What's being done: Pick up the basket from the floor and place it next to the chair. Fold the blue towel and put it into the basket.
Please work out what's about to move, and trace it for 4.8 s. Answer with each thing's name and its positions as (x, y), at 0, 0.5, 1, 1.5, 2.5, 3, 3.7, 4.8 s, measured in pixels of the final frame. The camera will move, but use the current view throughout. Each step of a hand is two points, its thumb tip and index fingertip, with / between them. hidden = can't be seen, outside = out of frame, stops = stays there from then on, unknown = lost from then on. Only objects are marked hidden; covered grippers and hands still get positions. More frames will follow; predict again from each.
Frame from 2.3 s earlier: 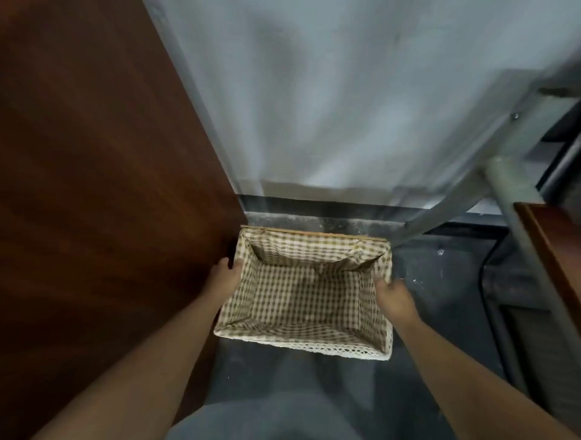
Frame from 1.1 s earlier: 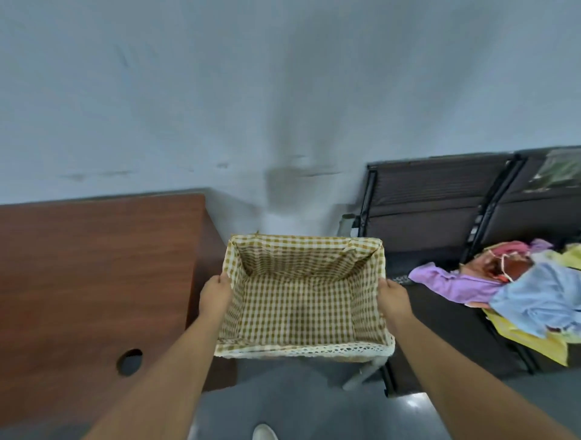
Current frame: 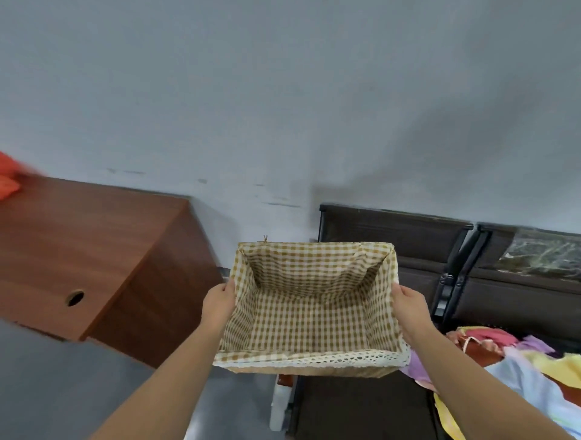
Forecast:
wicker basket with checkered lining: (313, 308) (268, 320) outside outside outside stops
light blue striped towel: (536, 386) (536, 386) (536, 386) (536, 386) (536, 386) (536, 386) (536, 386) (494, 411)
left hand: (230, 279)/(235, 301) (188, 381)/(206, 394) outside outside outside (317, 394)/(312, 396) (443, 344)/(440, 342) (486, 371)/(484, 376)
right hand: (393, 284)/(382, 302) (356, 273)/(347, 284) (280, 431)/(274, 427) outside outside (365, 361)/(363, 351) (495, 350)/(496, 352) (506, 384)/(507, 386)

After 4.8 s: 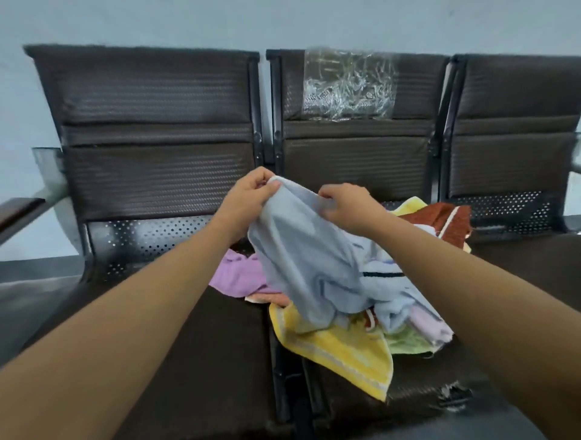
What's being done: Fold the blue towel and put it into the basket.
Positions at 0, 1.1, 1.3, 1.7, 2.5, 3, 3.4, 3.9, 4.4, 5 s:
light blue striped towel: (318, 259) (220, 365) (245, 331) (249, 310) (255, 281) (171, 297) (156, 354) (168, 384) (146, 277) (145, 323)
left hand: (278, 183)/(278, 192) (218, 276)/(230, 273) (236, 307)/(241, 297) (195, 230)/(242, 245) (215, 234)/(222, 236) (55, 184)/(71, 188) outside (79, 302)/(102, 297) (44, 200)/(45, 184) (30, 344)/(35, 337)
right hand: (321, 209)/(322, 209) (214, 209)/(217, 208) (247, 217)/(249, 213) (247, 271)/(247, 264) (259, 231)/(264, 230) (274, 187)/(283, 206) (282, 170)/(287, 184) (254, 227)/(259, 230) (234, 184)/(223, 178) (261, 277)/(256, 271)

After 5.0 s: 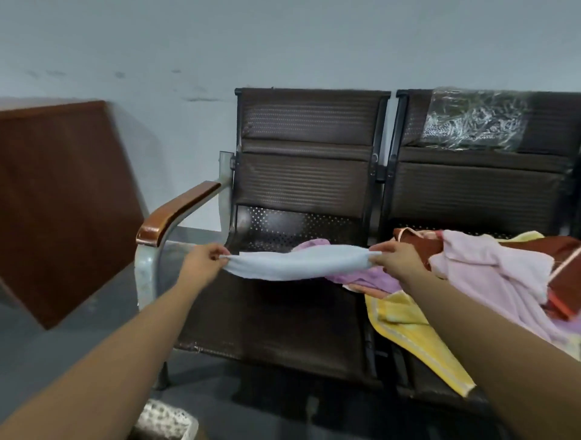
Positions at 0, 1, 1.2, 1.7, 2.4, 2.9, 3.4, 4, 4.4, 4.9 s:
light blue striped towel: (300, 263) (293, 325) (296, 329) (297, 345) (294, 341) (292, 334) (290, 342) (282, 324) (277, 328) (282, 341)
left hand: (226, 263)/(229, 259) (228, 343)/(226, 339) (247, 297)/(241, 303) (264, 288)/(263, 280) (254, 272)/(255, 274) (228, 267)/(234, 271) (235, 273)/(237, 276) (253, 254)/(259, 255) (239, 259)/(244, 260) (217, 286)/(221, 288)
right hand: (373, 261)/(370, 255) (360, 317)/(361, 319) (348, 301)/(351, 303) (312, 287)/(311, 290) (314, 282)/(317, 284) (308, 269)/(314, 271) (308, 279)/(308, 279) (282, 261)/(278, 248) (269, 284)/(264, 274) (289, 297)/(289, 292)

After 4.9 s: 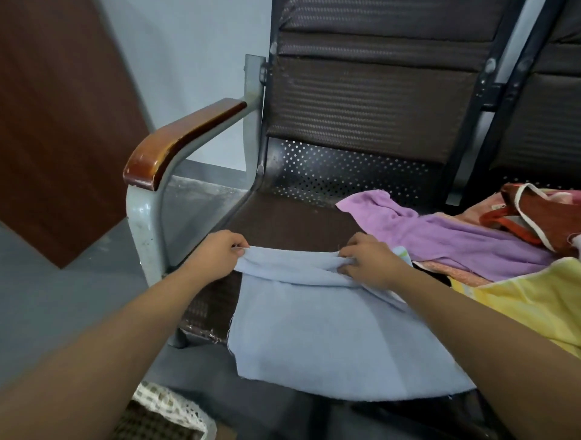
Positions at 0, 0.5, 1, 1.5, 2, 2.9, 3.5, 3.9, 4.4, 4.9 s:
light blue striped towel: (327, 327) (335, 324) (334, 322) (330, 284) (400, 215) (388, 161) (355, 299) (347, 314) (332, 295) (340, 291)
left hand: (240, 246)/(246, 249) (237, 245)/(243, 249) (241, 244)/(244, 247) (241, 176)/(243, 177) (254, 75)/(256, 76) (271, 96)/(286, 93) (253, 293)/(250, 309) (259, 257)/(257, 262) (260, 245)/(255, 251) (263, 281)/(246, 285)
right hand: (338, 268)/(336, 259) (368, 252)/(377, 251) (360, 251)/(367, 246) (416, 195)/(426, 201) outside (561, 104)/(550, 105) (471, 324)/(450, 303) (444, 284)/(452, 294) (415, 262)/(413, 262) (322, 307)/(326, 278)

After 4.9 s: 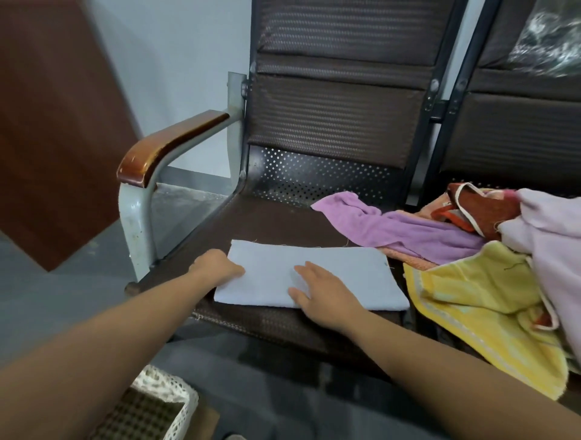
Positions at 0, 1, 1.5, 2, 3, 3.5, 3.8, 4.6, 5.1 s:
light blue striped towel: (309, 275) (332, 277) (338, 276) (309, 272) (322, 240) (173, 269) (77, 365) (117, 403) (141, 426)
left hand: (241, 269)/(226, 272) (293, 249)/(286, 249) (304, 270)/(293, 270) (305, 245)/(299, 246) (317, 216)/(314, 212) (153, 249)/(157, 238) (47, 355)/(59, 339) (90, 396)/(77, 369) (110, 422)/(111, 402)
right hand: (292, 287)/(296, 264) (322, 274)/(317, 274) (320, 285)/(320, 269) (322, 248)/(313, 252) (337, 224)/(331, 228) (186, 242)/(188, 247) (76, 334)/(90, 325) (133, 378)/(132, 371) (153, 404)/(157, 396)

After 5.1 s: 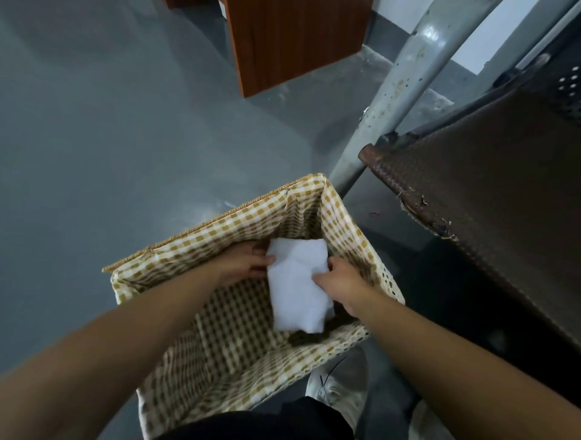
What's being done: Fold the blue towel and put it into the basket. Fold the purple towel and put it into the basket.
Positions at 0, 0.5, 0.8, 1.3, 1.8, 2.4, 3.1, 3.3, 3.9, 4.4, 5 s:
light blue striped towel: (299, 284) (311, 275) (317, 272) stops
left hand: (277, 263)/(278, 246) (283, 261)/(281, 267) (285, 221)/(286, 225) outside outside outside unknown
right hand: (315, 275)/(317, 269) (320, 252)/(330, 244) (340, 218)/(348, 221) outside outside unknown

